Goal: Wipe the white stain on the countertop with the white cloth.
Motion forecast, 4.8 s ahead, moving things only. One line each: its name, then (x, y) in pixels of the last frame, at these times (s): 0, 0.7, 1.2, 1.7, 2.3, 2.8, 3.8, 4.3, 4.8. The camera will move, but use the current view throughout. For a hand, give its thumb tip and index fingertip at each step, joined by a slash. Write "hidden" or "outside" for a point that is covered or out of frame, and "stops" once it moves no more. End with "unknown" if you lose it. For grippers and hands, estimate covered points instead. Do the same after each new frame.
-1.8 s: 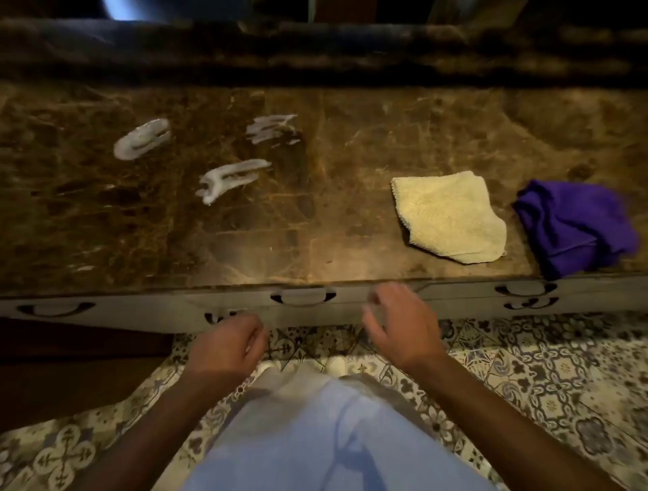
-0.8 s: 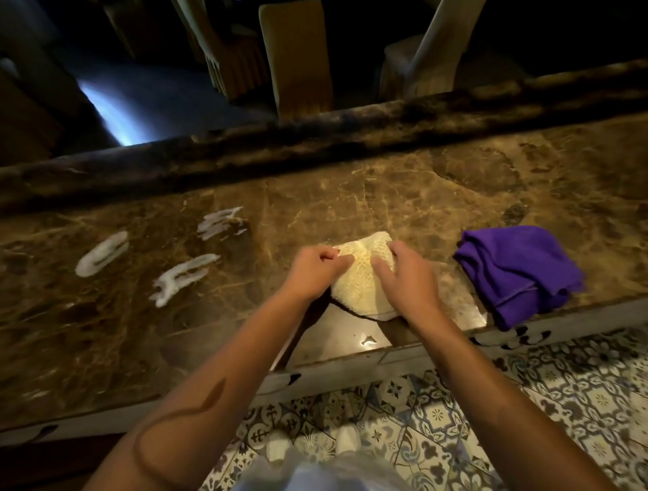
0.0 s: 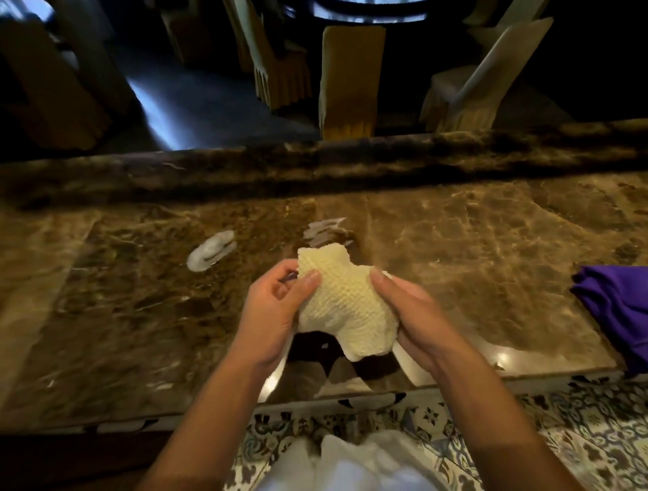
pale yellow-white cloth: (344, 302) (292, 298) (342, 238) (364, 248) (341, 204) (340, 271) (348, 296) (320, 255) (356, 329)
left hand: (317, 273)/(321, 262) (256, 287)/(257, 275) (236, 281)/(237, 280) (169, 312)/(149, 305) (174, 305)/(141, 297) stops
right hand: (368, 272)/(350, 271) (314, 279)/(303, 281) (350, 218)/(344, 214) (361, 260)/(367, 260) (323, 208)/(325, 193) (322, 283)/(325, 257) (327, 304)/(338, 276) (297, 262)/(306, 241) (333, 346)/(331, 316)

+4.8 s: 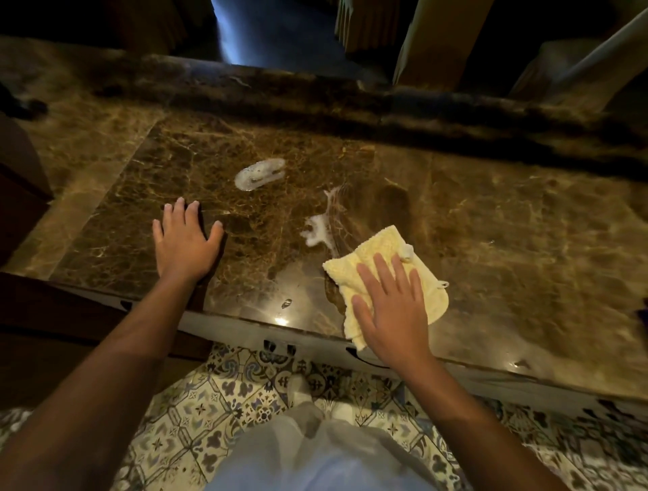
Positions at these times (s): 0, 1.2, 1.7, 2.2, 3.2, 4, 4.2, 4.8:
pale yellow-white cloth: (385, 285) (323, 265) (329, 215) (331, 210) (313, 167) (348, 288) (322, 293) (271, 225)
left hand: (214, 221)/(190, 203) (186, 206)/(176, 187) (184, 203)/(168, 180) stops
right hand: (358, 295)/(362, 266) (298, 268)/(313, 244) (289, 206)/(329, 196) (299, 208)/(325, 193) (300, 162)/(302, 154) (339, 290)/(340, 272) (282, 296)/(313, 275) (265, 233)/(258, 213)

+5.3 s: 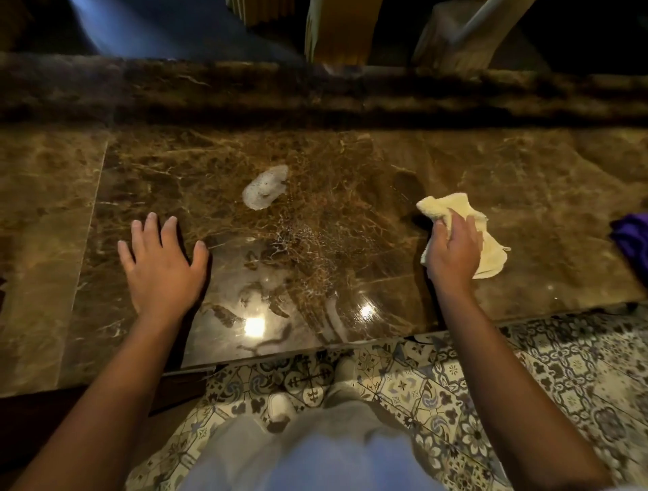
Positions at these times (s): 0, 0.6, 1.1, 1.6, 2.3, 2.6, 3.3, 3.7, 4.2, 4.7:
pale yellow-white cloth: (461, 235) (332, 227) (460, 208) (362, 246) (422, 178) (336, 153) (294, 231) (377, 257) (306, 272) (314, 207)
right hand: (442, 221)/(444, 214) (321, 215)/(318, 212) (478, 192)/(470, 185) (347, 236)/(350, 232) (415, 153)/(411, 157) (316, 131)/(315, 128) (270, 259)/(257, 246) (364, 252)/(358, 233) (271, 289)/(269, 259) (286, 211)/(284, 197)

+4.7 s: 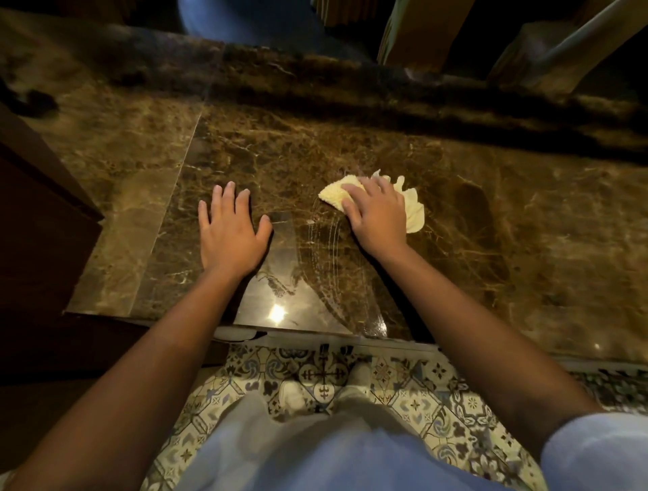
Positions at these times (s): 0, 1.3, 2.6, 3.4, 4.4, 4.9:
pale yellow-white cloth: (375, 202) (371, 272) (378, 247) (485, 282) (512, 301) (422, 305)
left hand: (263, 215)/(241, 190) (264, 216)/(242, 192) (335, 237)/(364, 265) (451, 254)/(450, 251) (275, 225)/(249, 213) (260, 228)/(229, 206)
right hand: (347, 201)/(347, 189) (348, 286)/(340, 272) (396, 238)/(397, 203) (520, 255)/(498, 264) (492, 298)/(492, 270) (389, 307)/(411, 275)

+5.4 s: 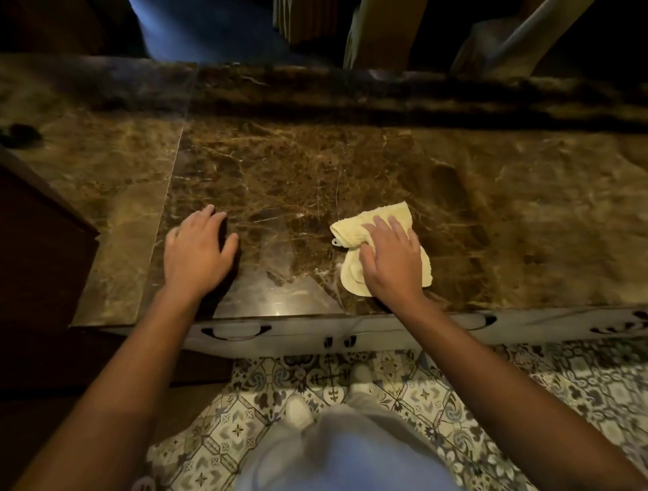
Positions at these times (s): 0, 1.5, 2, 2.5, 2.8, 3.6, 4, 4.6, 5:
pale yellow-white cloth: (383, 249) (347, 224) (453, 239) (324, 263) (368, 261) (309, 298) (355, 205) (314, 144) (315, 225)
left hand: (234, 234)/(219, 212) (231, 240)/(219, 216) (232, 222)/(218, 207) stops
right hand: (365, 245)/(366, 226) (331, 228)/(325, 211) (445, 229)/(440, 212) (317, 268)/(304, 253) (373, 250)/(361, 230) (299, 305)/(290, 282) (355, 189)/(346, 174) (308, 132)/(298, 126) (308, 213)/(294, 204)

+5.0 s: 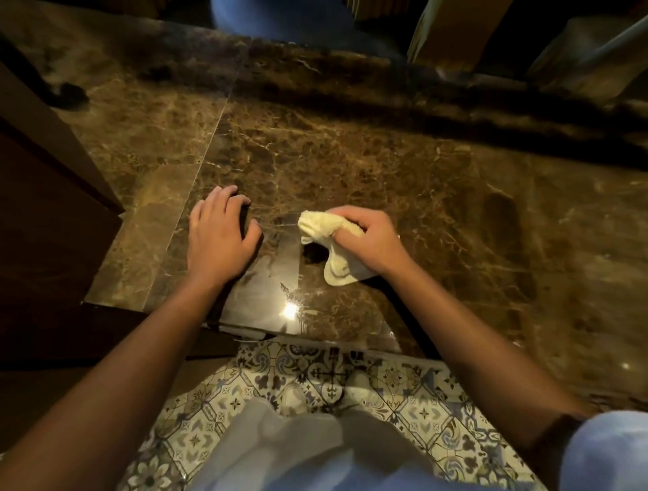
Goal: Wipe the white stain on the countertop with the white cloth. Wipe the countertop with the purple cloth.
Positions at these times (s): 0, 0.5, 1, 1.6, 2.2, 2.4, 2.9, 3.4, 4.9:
pale yellow-white cloth: (339, 245) (337, 352) (377, 281) (314, 371) (500, 412) outside outside outside outside
left hand: (254, 220)/(243, 201) (253, 223)/(243, 198) (248, 242)/(238, 213) (248, 252)/(249, 236) (498, 386)/(515, 398) (591, 453)/(629, 474) outside outside (631, 310)/(585, 299)
right hand: (334, 231)/(321, 217) (345, 342)/(333, 314) (359, 287)/(354, 266) (319, 364)/(314, 335) (502, 429)/(514, 376) outside/(593, 407) outside outside outside

